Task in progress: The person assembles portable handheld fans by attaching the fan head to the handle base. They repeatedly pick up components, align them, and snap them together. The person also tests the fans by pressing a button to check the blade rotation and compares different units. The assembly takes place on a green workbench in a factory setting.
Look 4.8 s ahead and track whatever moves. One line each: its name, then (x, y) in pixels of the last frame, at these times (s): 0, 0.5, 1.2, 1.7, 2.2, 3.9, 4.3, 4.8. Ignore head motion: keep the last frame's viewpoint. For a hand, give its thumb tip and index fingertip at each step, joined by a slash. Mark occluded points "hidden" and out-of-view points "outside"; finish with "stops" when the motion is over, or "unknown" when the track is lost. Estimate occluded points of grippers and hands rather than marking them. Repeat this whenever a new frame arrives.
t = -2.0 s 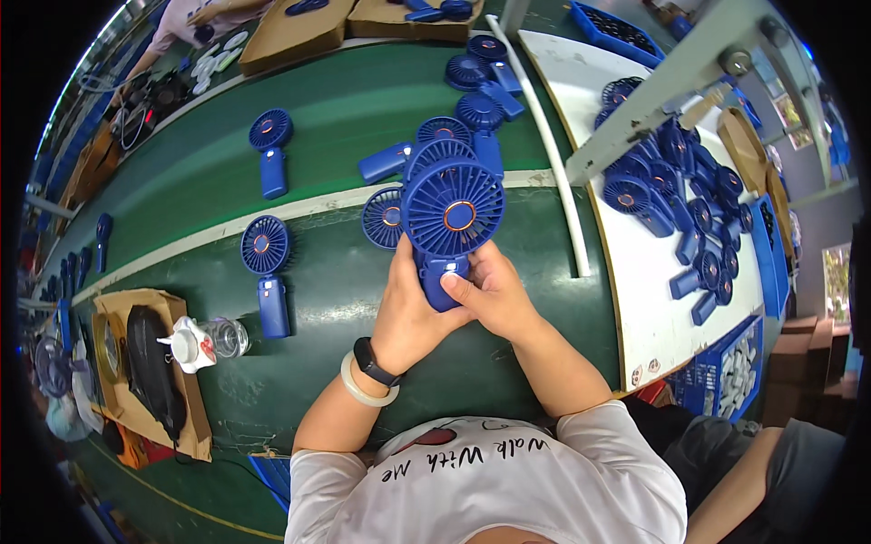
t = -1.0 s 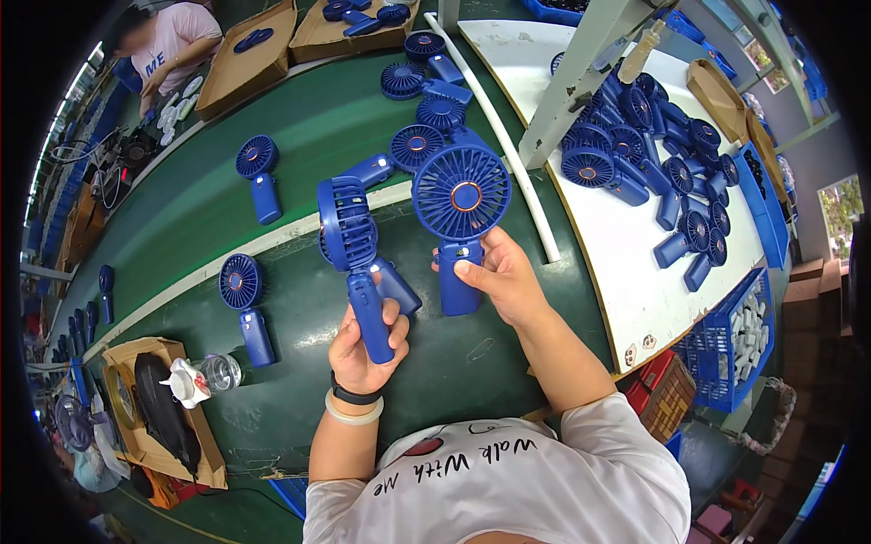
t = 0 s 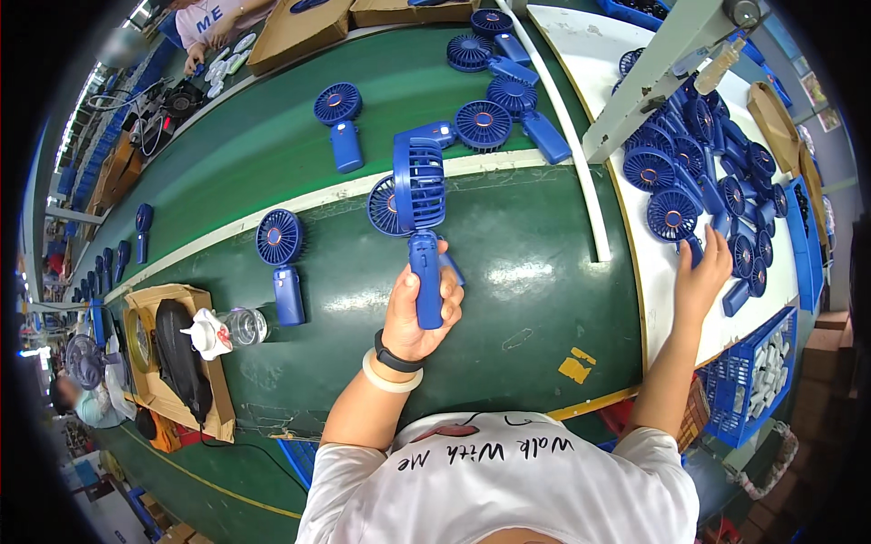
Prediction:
blue handheld fan: (423, 224) (325, 259) (300, 302) (298, 300) (217, 361) (241, 400) (259, 403) (241, 382)
blue handheld fan: (397, 220) (388, 239) (384, 332) stops
blue handheld fan: (463, 129) (463, 129) (463, 129) (463, 129) (424, 182) (320, 301) stops
blue handheld fan: (340, 121) (340, 121) (340, 121) (340, 121) (340, 121) (446, 92) (334, 127) (303, 165)
left hand: (403, 272)/(441, 243) (358, 302)/(354, 282) (339, 336)/(321, 320) (336, 333)/(320, 320) (253, 396)/(244, 342) (274, 419)/(246, 409) (278, 440)/(256, 417) (259, 404)/(223, 399)
right hand: (687, 244)/(708, 225) (440, 274)/(434, 222) (460, 255)/(424, 237) (481, 128)/(472, 91) (455, 175)/(439, 132) (450, 128)/(490, 104) (407, 180)/(400, 141) (362, 251)/(370, 165)

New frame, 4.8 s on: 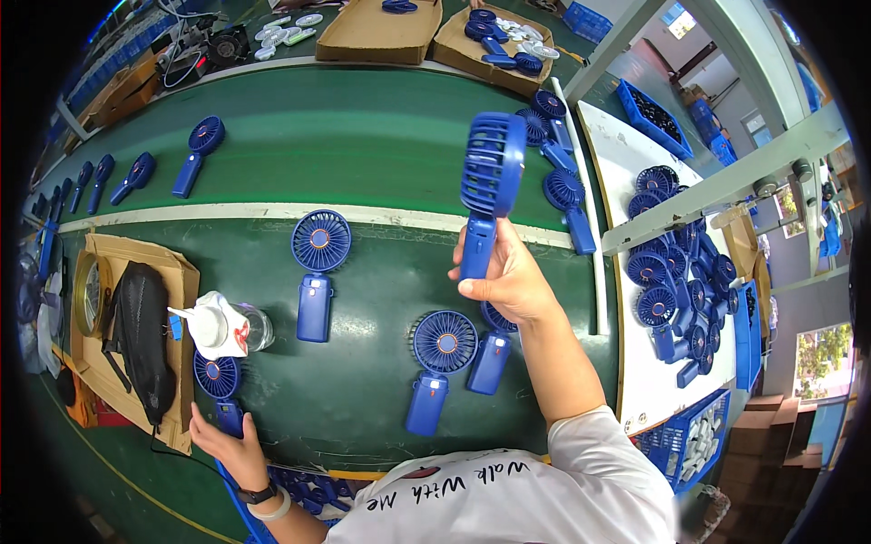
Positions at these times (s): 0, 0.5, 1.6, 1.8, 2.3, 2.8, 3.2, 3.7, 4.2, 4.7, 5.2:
blue handheld fan: (318, 267) (321, 263) (360, 278) (366, 277) (358, 292) (344, 305) (342, 306) (326, 314) (324, 313) (316, 308) (311, 318)
blue handheld fan: (489, 194) (474, 229) (461, 263) (461, 263) (461, 263) (461, 263) (461, 263) (461, 262) (462, 212) (416, 265) (413, 264)
blue handheld fan: (569, 205) (569, 205) (574, 200) (573, 193) (472, 243) (450, 260) (438, 264) (378, 292) (375, 292) (353, 278) (356, 284)
left hand: (235, 417)/(194, 403) (347, 330)/(336, 288) (345, 315)/(387, 285) (350, 319)/(394, 285) (353, 328)/(368, 300) (401, 364)/(389, 335) (395, 369)/(390, 306) (357, 385)/(376, 303) (357, 383)/(372, 301) (351, 357)/(356, 302) (368, 374)/(377, 305)
right hand: (459, 289)/(469, 206) (466, 274)/(460, 235) (563, 217)/(585, 197) (567, 202)/(578, 188) (503, 263)/(453, 260) (445, 299)/(441, 270) (432, 307)/(426, 278) (449, 301)/(456, 266) (475, 262)/(489, 218) (435, 298)/(435, 260) (424, 298)/(427, 260)

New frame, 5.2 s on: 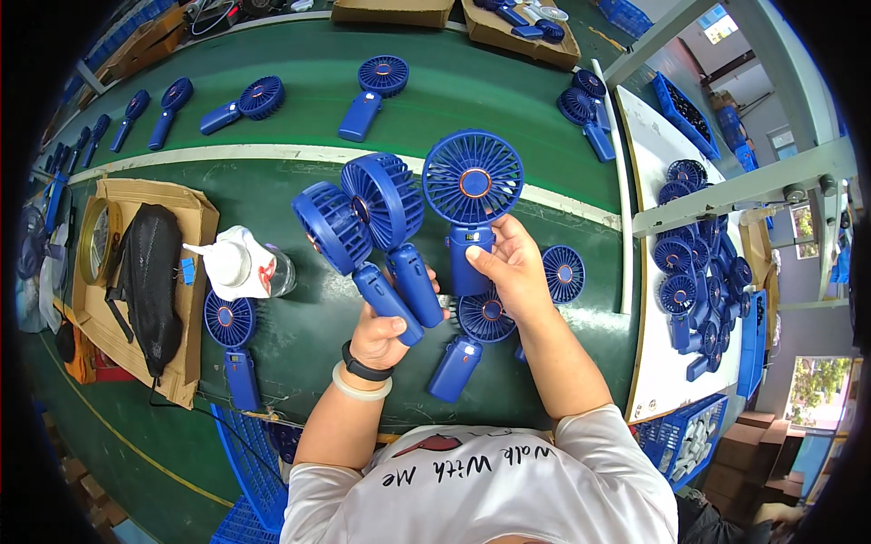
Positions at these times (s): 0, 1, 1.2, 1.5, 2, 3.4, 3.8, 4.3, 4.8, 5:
blue handheld fan: (234, 343) (234, 343) (234, 343) (234, 343) (234, 343) (234, 343) (234, 343) (234, 343) (325, 340) (325, 345)
blue handheld fan: (352, 256) (333, 277) (328, 282) (332, 283) (326, 287) (289, 343) (211, 353) (237, 382) (341, 377) (348, 396)
blue handheld fan: (472, 207) (421, 297) (428, 311) (433, 307) (431, 349) hidden hidden hidden hidden hidden
blue handheld fan: (393, 231) (380, 272) (378, 283) (392, 282) (378, 286) hidden hidden hidden hidden hidden
left hand: (402, 325)/(414, 255) (343, 357)/(421, 292) (343, 366)/(419, 305) (361, 368)/(427, 294) (358, 365)/(420, 282) (317, 410)/(283, 378) (247, 385)/(223, 381) (282, 408)/(234, 401) (327, 391)/(296, 365) (334, 392)/(300, 368)
right hand: (467, 250)/(472, 212) (479, 294)/(451, 255) (462, 313)/(450, 268) (463, 317)/(455, 269) (464, 349)/(457, 313) (740, 259)/(729, 253) (731, 241)/(740, 232) (690, 200)/(693, 167) (581, 140)/(571, 100) outside

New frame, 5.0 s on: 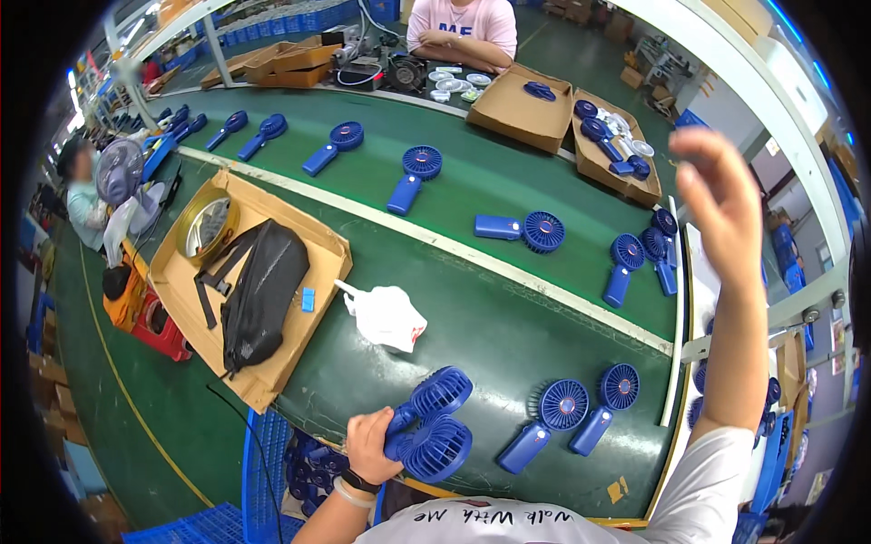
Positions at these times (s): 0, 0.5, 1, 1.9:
blue handheld fan: (429, 401) (431, 421) (329, 346) hidden
blue handheld fan: (425, 449) (435, 475) (287, 362) hidden
left hand: (410, 444)/(392, 415) (409, 456)/(400, 428) (333, 462)/(351, 418) unknown

